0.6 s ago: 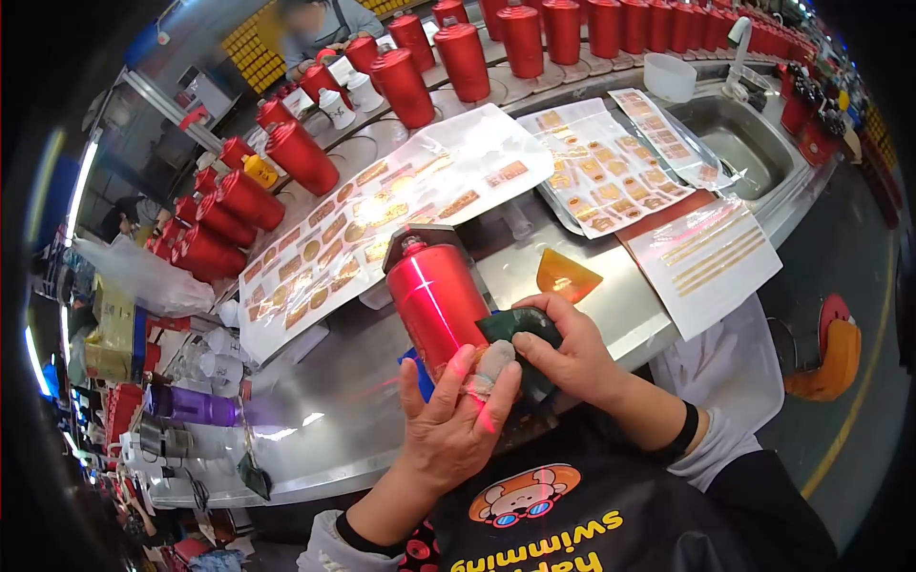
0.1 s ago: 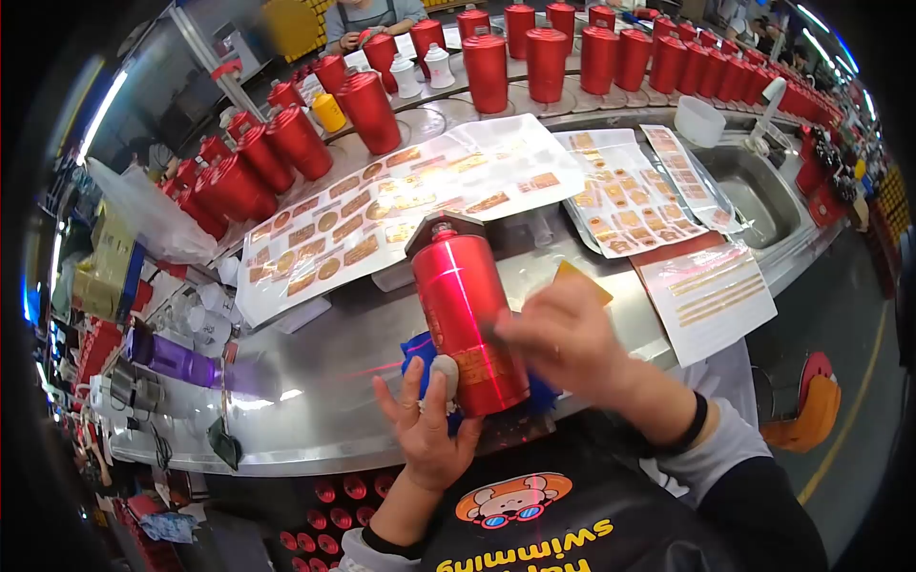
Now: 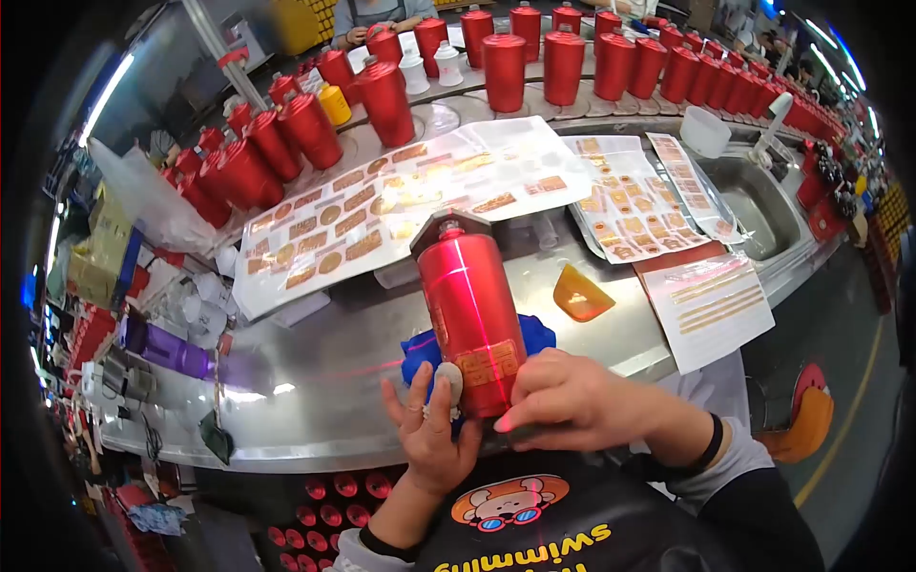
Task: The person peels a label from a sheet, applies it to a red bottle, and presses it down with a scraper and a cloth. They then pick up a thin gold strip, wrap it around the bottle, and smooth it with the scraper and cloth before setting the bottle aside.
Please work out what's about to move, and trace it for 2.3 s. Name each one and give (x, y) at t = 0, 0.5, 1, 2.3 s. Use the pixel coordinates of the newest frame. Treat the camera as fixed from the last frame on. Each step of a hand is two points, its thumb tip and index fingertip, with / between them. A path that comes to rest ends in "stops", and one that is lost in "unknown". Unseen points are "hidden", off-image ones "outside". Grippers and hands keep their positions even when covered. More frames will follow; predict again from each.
dark green scraper: (515, 332) (541, 325) (525, 399) (535, 323)
small grey-white cloth wad: (448, 382) (478, 397) (448, 370) (416, 375)
left hand: (469, 415)/(443, 375) (489, 425)/(489, 389) (480, 422)/(451, 369) (472, 418)/(437, 385)
right hand: (519, 415)/(507, 397) (534, 328)/(536, 311) (530, 396)/(518, 375) (515, 352)/(509, 330)

